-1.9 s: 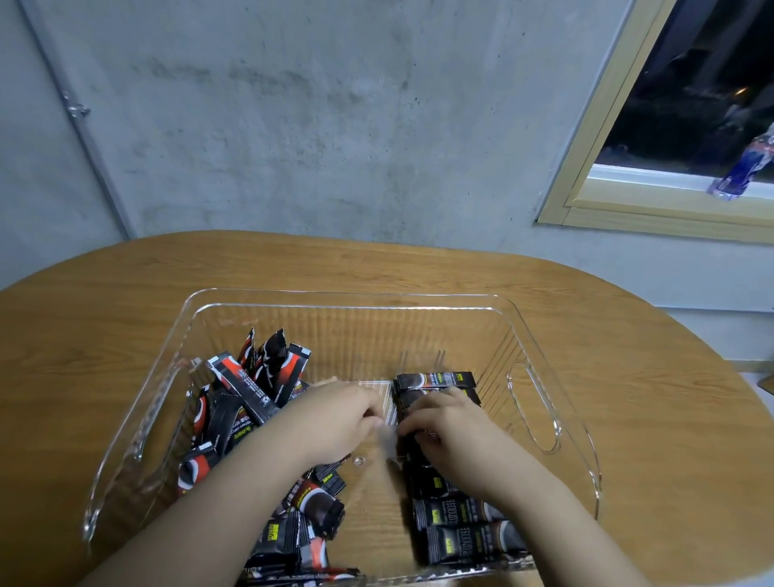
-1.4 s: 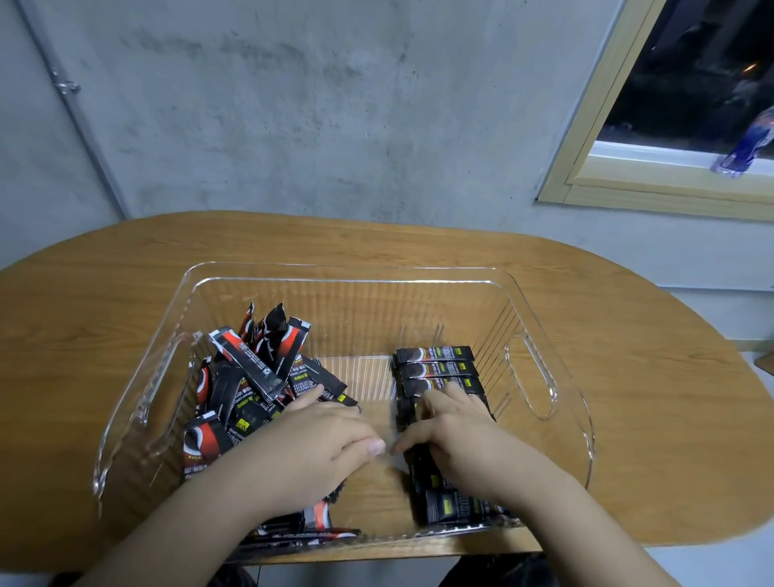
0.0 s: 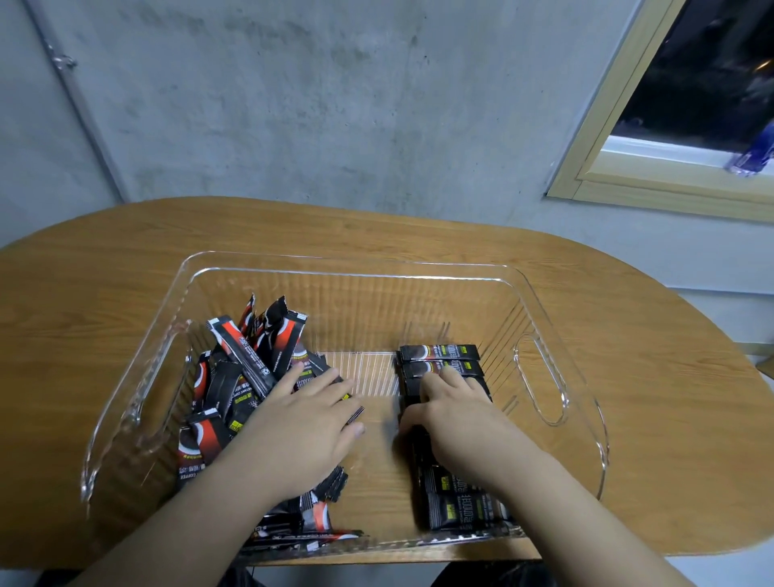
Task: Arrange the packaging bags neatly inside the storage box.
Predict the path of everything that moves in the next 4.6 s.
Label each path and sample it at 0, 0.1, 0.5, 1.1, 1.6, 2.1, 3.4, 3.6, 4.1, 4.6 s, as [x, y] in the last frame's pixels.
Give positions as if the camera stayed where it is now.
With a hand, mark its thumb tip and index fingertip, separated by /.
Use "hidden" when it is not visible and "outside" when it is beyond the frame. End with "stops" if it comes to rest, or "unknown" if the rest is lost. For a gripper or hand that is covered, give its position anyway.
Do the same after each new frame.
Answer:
black coffee stick packet: hidden hidden hidden hidden hidden [348, 403] [344, 378] [349, 373] [360, 362] [358, 359]
left hand: [359, 415]/[344, 440] [358, 401]/[339, 436] [350, 420]/[339, 433] [351, 417]/[342, 431] [353, 419]/[346, 433] [305, 443]/[319, 433] [338, 412]/[308, 407] [338, 411]/[305, 408] [333, 417]/[313, 393] [338, 412]/[300, 403]
right hand: [426, 414]/[388, 412] [429, 414]/[389, 413] [427, 402]/[396, 394] [420, 372]/[382, 355] [418, 360]/[388, 350] [341, 399]/[359, 387] [351, 393]/[347, 367] [353, 395]/[355, 351] [340, 402]/[338, 349] [363, 429]/[375, 391]

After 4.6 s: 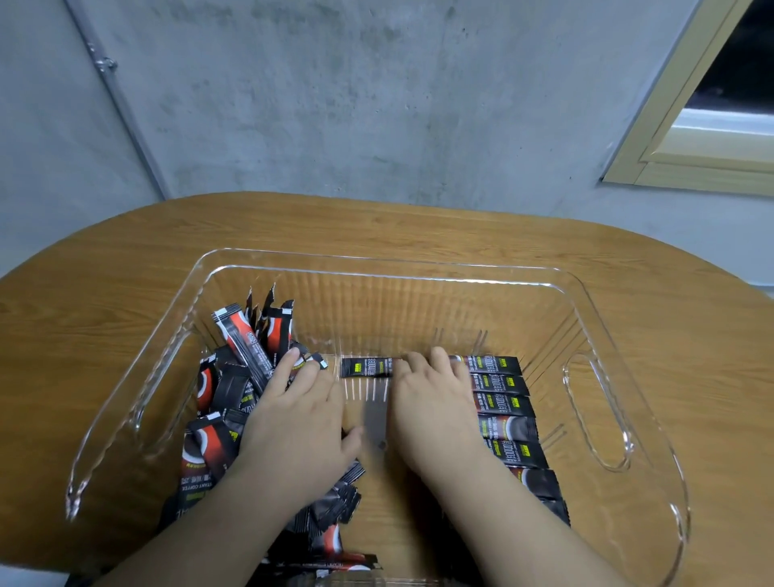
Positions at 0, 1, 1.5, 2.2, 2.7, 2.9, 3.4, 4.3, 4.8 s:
black coffee stick packet: hidden hidden [350, 450] [367, 397] [367, 391] [367, 388] [373, 379] stops
black coffee stick packet: hidden hidden hidden hidden hidden hidden [349, 424] [355, 411] [377, 402]
left hand: [357, 425]/[319, 411] [357, 427]/[319, 409] [331, 409]/[320, 412] [345, 418]/[325, 411] [342, 422]/[331, 418] [340, 423]/[328, 414] [320, 442]/[322, 411] [331, 429]/[326, 406] [337, 442]/[339, 421]
right hand: [385, 443]/[399, 402] [382, 401]/[388, 376] [338, 449]/[355, 426] [382, 453]/[389, 419] [378, 471]/[379, 440] [383, 446]/[379, 433] [343, 419]/[355, 400] [351, 427]/[358, 404] [389, 414]/[394, 379]

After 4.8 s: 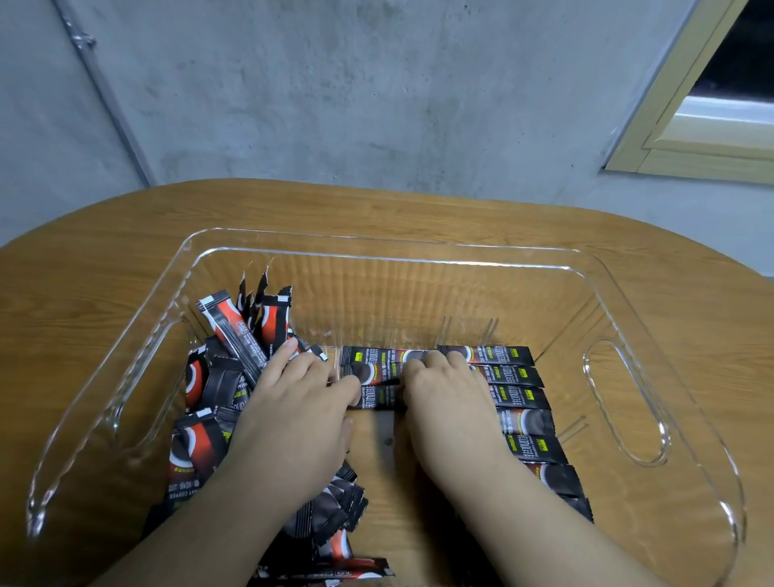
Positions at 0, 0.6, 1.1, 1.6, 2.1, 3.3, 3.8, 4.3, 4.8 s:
black and red coffee stick packet: hidden hidden hidden hidden hidden [384, 383] [369, 407] [365, 406] [368, 411]
left hand: [340, 439]/[342, 416] [385, 431]/[350, 387] [330, 414]/[347, 399] [376, 476]/[350, 412] [340, 456]/[345, 407] [340, 434]/[347, 377] [371, 451]/[343, 382] [325, 514]/[334, 407] [339, 521]/[341, 415]
right hand: [396, 408]/[400, 371] [364, 509]/[360, 478] [367, 528]/[378, 495] [374, 514]/[386, 476] [375, 507]/[390, 473] [432, 386]/[425, 388] [417, 469]/[417, 442] [407, 430]/[398, 425] [414, 439]/[389, 434]

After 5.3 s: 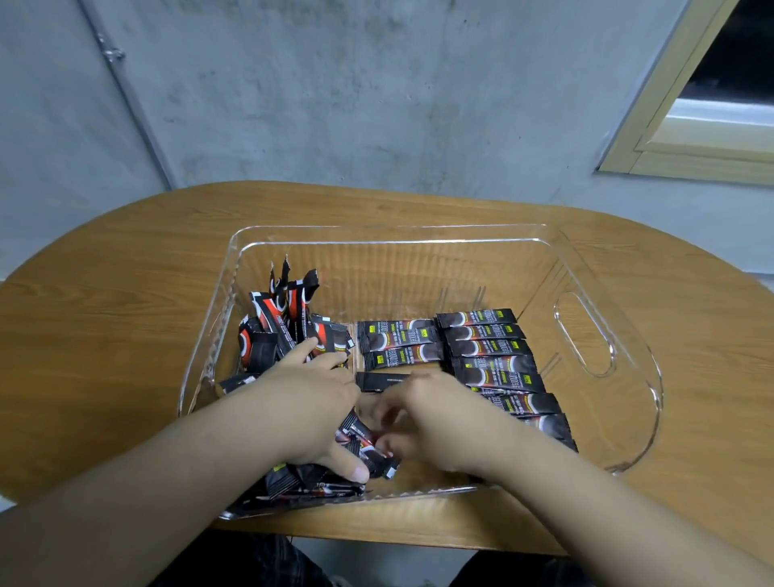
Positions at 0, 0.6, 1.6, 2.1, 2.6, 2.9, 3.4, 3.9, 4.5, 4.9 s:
black and red coffee stick packet: hidden hidden [387, 408] [377, 403] [382, 395] [383, 396] [382, 396] [373, 401] stops
black coffee stick packet: [365, 445] [367, 434] [386, 434] [372, 438] [380, 421] [388, 420] [383, 421] [377, 422] [375, 424] [354, 431]
left hand: [371, 468]/[358, 390] [390, 452]/[363, 399] [363, 441]/[344, 425] [360, 439]/[345, 410] [359, 444]/[352, 421] [359, 443]/[351, 419] [360, 442]/[353, 417] [362, 469]/[333, 434] [326, 424]/[315, 445] [329, 422]/[318, 441]
right hand: [374, 442]/[370, 426] [376, 430]/[385, 429] [423, 410]/[414, 409] [399, 424]/[380, 410] [404, 409]/[398, 394] [405, 382]/[395, 363] [396, 398]/[374, 374] [405, 453]/[396, 445] [405, 440]/[389, 427] [336, 465]/[342, 454]

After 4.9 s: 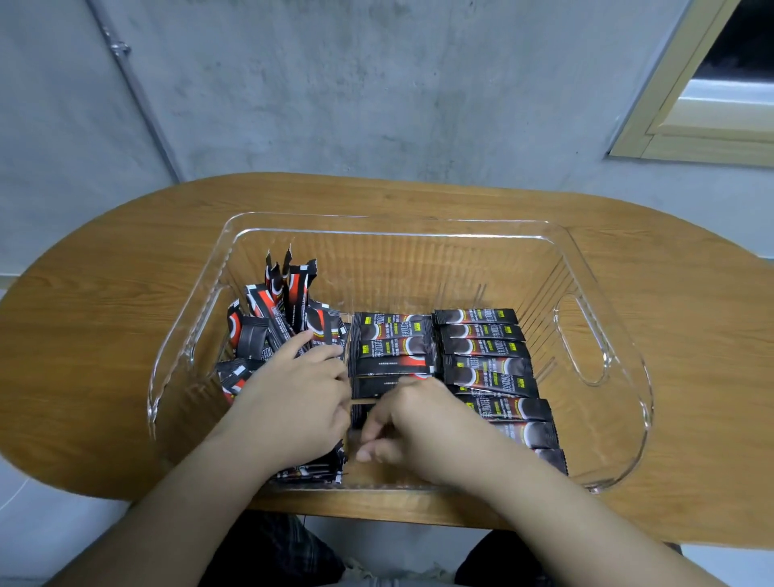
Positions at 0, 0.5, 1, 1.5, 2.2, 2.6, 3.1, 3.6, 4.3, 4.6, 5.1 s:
black coffee stick packet: [363, 414] [363, 414] [363, 414] [363, 414] [363, 414] [375, 404] [369, 399] stops
black coffee stick packet: hidden hidden hidden [341, 448] [368, 441] [375, 435] [363, 438] [376, 435] [365, 438] [369, 429] [370, 425]
black and red coffee stick packet: hidden hidden hidden [333, 460] [370, 463] [377, 458] [370, 460] [380, 455] [380, 468] stops
left hand: [340, 406]/[330, 425] [343, 395]/[344, 406] [341, 392]/[345, 407] [336, 393]/[338, 406] [351, 421]/[317, 431] [368, 425]/[350, 401] [353, 421]/[344, 421] [358, 409]/[356, 425] [345, 417]/[322, 423] [343, 414]/[321, 420] [367, 441]/[337, 418]
right hand: [348, 447]/[354, 437] [334, 478]/[333, 465] [345, 463]/[341, 440] [351, 439]/[347, 446] [382, 446]/[380, 424] [398, 403]/[391, 389] [379, 447]/[368, 433] [406, 426]/[404, 422] [380, 439]/[373, 429] [392, 418]/[388, 409] [391, 464]/[388, 438]

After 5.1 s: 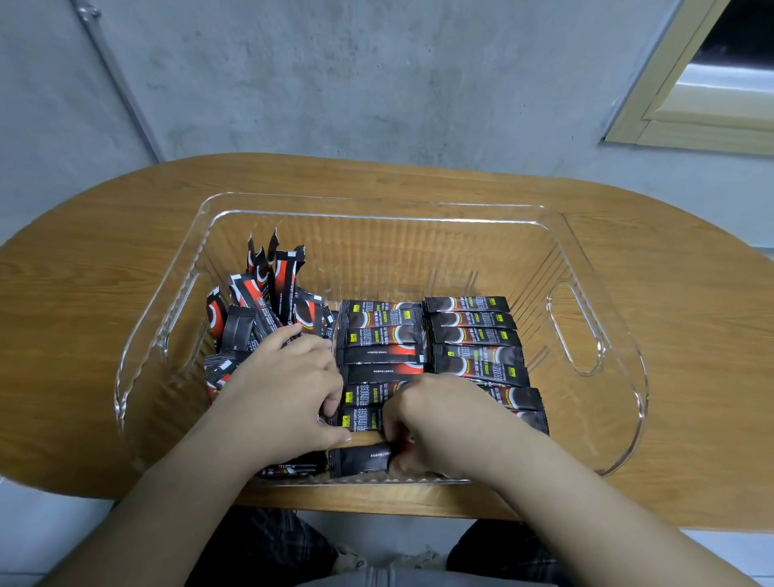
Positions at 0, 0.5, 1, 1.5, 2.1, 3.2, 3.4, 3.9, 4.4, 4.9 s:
black and red coffee stick packet: [373, 459] [375, 440] hidden hidden [367, 443] stops
black coffee stick packet: hidden hidden [299, 464] [292, 464] [359, 457] [318, 448] [347, 411] [343, 400] [402, 329] [381, 378]
left hand: [363, 433]/[331, 409] [343, 387]/[306, 413] [351, 379]/[342, 389] [344, 376]/[322, 403] [355, 389]/[317, 405] [353, 356]/[358, 359] [339, 365]/[352, 365] [329, 376]/[319, 390] [364, 416]/[348, 384] [364, 405]/[366, 367]
right hand: [388, 456]/[384, 429] [379, 434]/[386, 408] [332, 462]/[336, 455] [322, 454]/[317, 457] [386, 448]/[398, 444] [344, 459]/[360, 457] [360, 426]/[364, 431] [338, 412]/[326, 415] [408, 343]/[414, 338] [378, 394]/[392, 411]

